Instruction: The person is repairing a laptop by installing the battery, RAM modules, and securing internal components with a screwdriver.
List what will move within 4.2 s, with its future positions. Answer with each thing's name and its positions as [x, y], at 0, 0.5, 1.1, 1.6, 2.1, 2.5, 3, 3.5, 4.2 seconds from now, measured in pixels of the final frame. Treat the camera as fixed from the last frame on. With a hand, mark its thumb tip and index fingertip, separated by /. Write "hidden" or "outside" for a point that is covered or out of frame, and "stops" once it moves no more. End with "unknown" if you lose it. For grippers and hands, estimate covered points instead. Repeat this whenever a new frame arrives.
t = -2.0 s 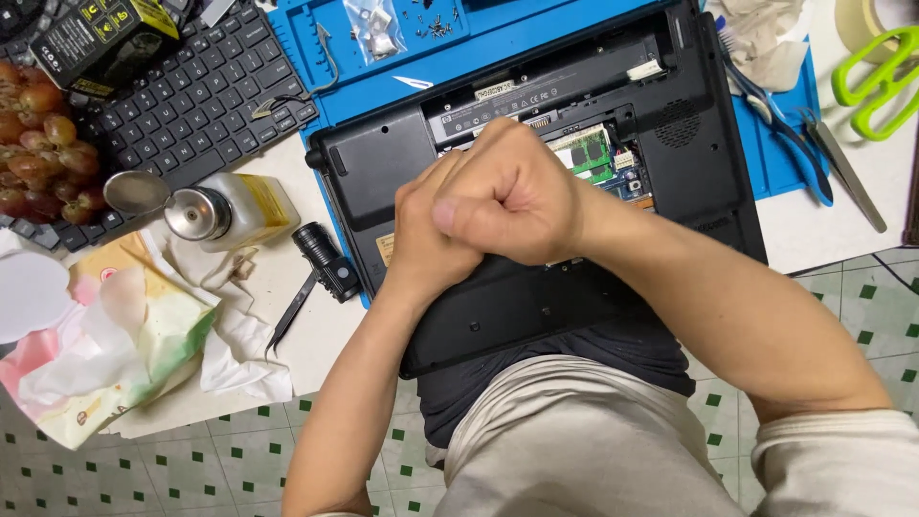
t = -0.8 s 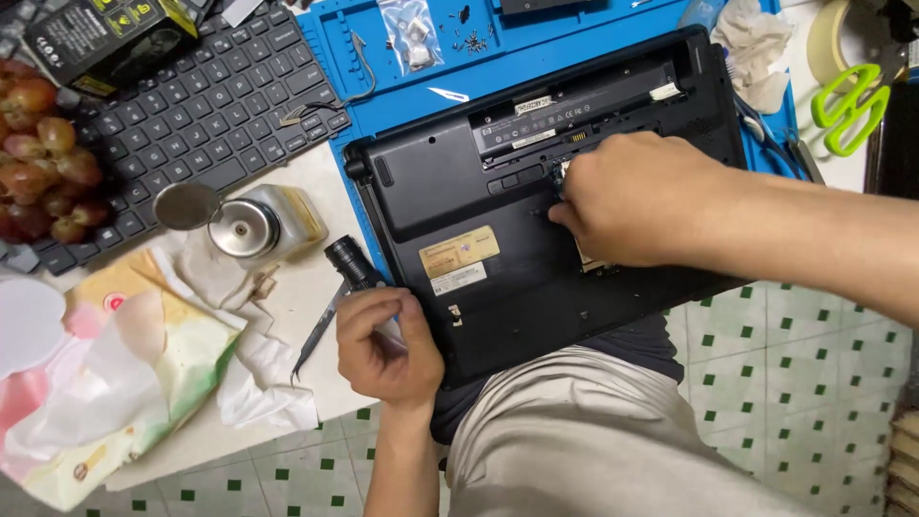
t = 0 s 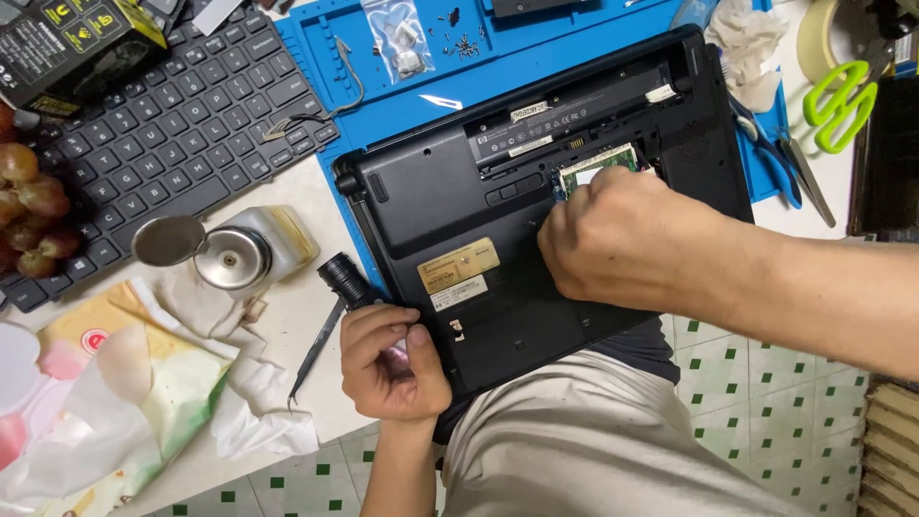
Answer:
black precision screwdriver: hidden hidden [642, 315] [794, 121] [788, 116] [769, 141] [781, 135] [770, 141] [783, 127]
silver screwdriver bit: hidden hidden [603, 319] [688, 26] outside outside outside outside outside
left hand: [413, 329]/[402, 336] [417, 334]/[408, 334] [611, 318]/[598, 313] [683, 18]/[657, 57] outside outside outside outside [600, 2]/outside
right hand: [575, 220]/[597, 241] [580, 242]/[602, 230] [647, 327]/[634, 303] [792, 130]/[786, 117] [792, 114]/[771, 109] [773, 132]/[759, 130] [781, 125]/[772, 121] [773, 139]/[762, 126] [780, 127]/[767, 116]

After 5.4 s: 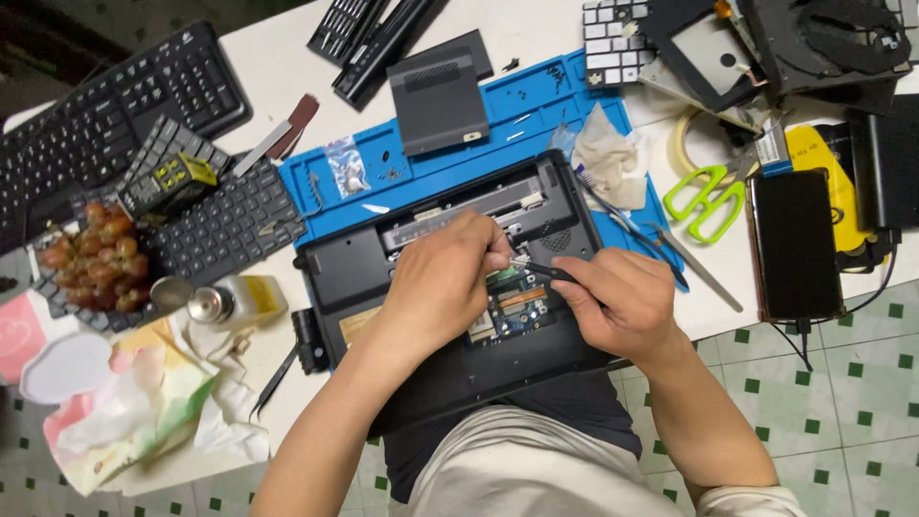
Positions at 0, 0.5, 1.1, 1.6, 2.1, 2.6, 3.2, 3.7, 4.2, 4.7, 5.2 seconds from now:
black precision screwdriver: [553, 273] [488, 352] [445, 326] [438, 296] [442, 294] [431, 299] [416, 301] [404, 303] hidden hidden hidden
left hand: [504, 258]/[493, 261] [451, 339]/[442, 346] [367, 360]/[368, 347] [329, 373]/[331, 366] [321, 382]/[329, 384] [324, 381]/[331, 385] [316, 388]/[327, 387] [411, 308]/[413, 312] [403, 294]/[402, 313] [275, 303]/[276, 291] [273, 324]/[276, 310]
right hand: [557, 277]/[552, 264] [480, 354]/[475, 348] [458, 331]/[467, 331] [448, 295]/[476, 298] [478, 298]/[475, 295] [465, 297]/[462, 304] [435, 300]/[444, 308] [423, 293]/[428, 288] [428, 292]/[445, 292] [433, 295]/[447, 299] [441, 295]/[456, 300]

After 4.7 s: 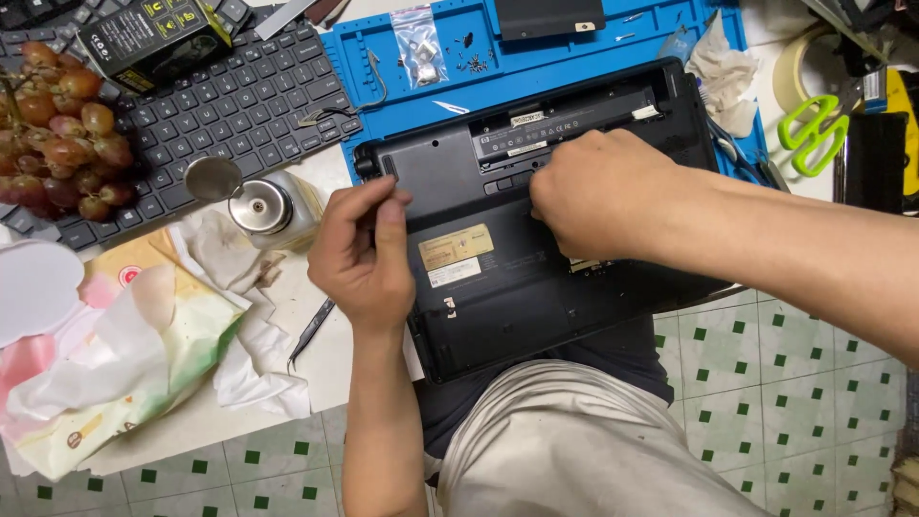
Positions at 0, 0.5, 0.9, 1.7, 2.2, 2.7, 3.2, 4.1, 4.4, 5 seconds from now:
black precision screwdriver: hidden hidden hidden [586, 264] [615, 309] [660, 280] [762, 164] [795, 95] [806, 81] [791, 91]
silver screwdriver bit: hidden hidden hidden hidden hidden [606, 273] [621, 158] [639, 14] stops
silver screwdriver bit: [625, 37] [625, 37] [625, 37] [625, 37] [625, 37] [625, 37] [625, 37] [625, 37] [625, 37] [644, 84]
left hand: [393, 195]/[395, 178] [381, 226]/[378, 209] [370, 234]/[370, 215] [531, 279]/[517, 250] [574, 297]/[573, 308] [597, 264]/[602, 275] [686, 101]/[673, 121] [608, 37]/[610, 39] [593, 64]/[596, 53] [625, 57]/[629, 44]
right hand: [566, 204]/[574, 211] [567, 206]/[578, 214] [548, 244]/[563, 231] [598, 264]/[613, 269] [635, 320]/[620, 304] [652, 293]/[638, 280] [751, 168]/[753, 152] [795, 101]/[800, 94] [801, 91]/[813, 76] [792, 90]/[789, 79]

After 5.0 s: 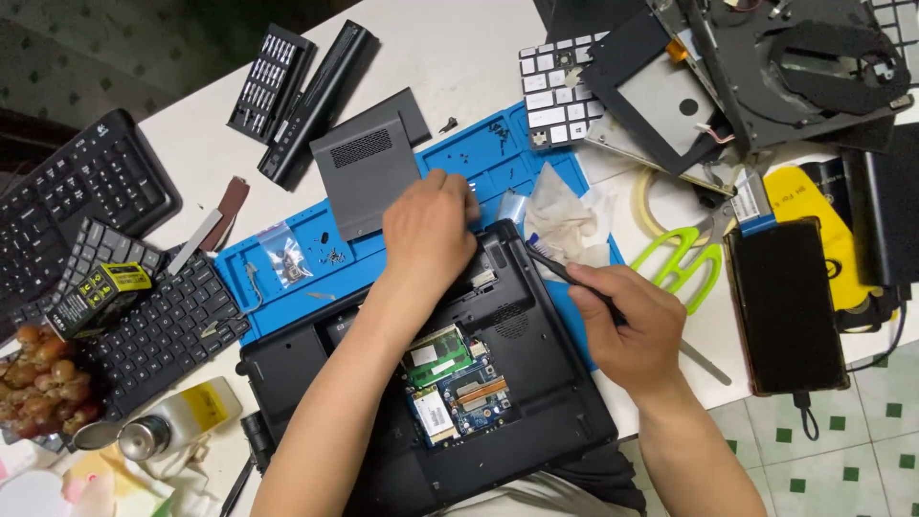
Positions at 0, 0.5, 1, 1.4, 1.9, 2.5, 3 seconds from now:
black precision screwdriver: [574, 280] [489, 366] [365, 492] [320, 497] [336, 439] [387, 403] [374, 404]
silver screwdriver bit: [454, 272] [440, 352] [335, 474] hidden hidden hidden hidden
left hand: [465, 225]/[462, 217] [433, 350]/[425, 358] [313, 460]/[320, 476] [279, 479]/[287, 492] [294, 437]/[295, 437] [235, 408]/[243, 392] [219, 404]/[219, 389]
right hand: [576, 279]/[569, 269] [501, 376]/[493, 366] [376, 498]/[371, 492] [343, 504]/[332, 507] [360, 447]/[368, 429] [400, 415]/[413, 413] [421, 424]/[401, 427]

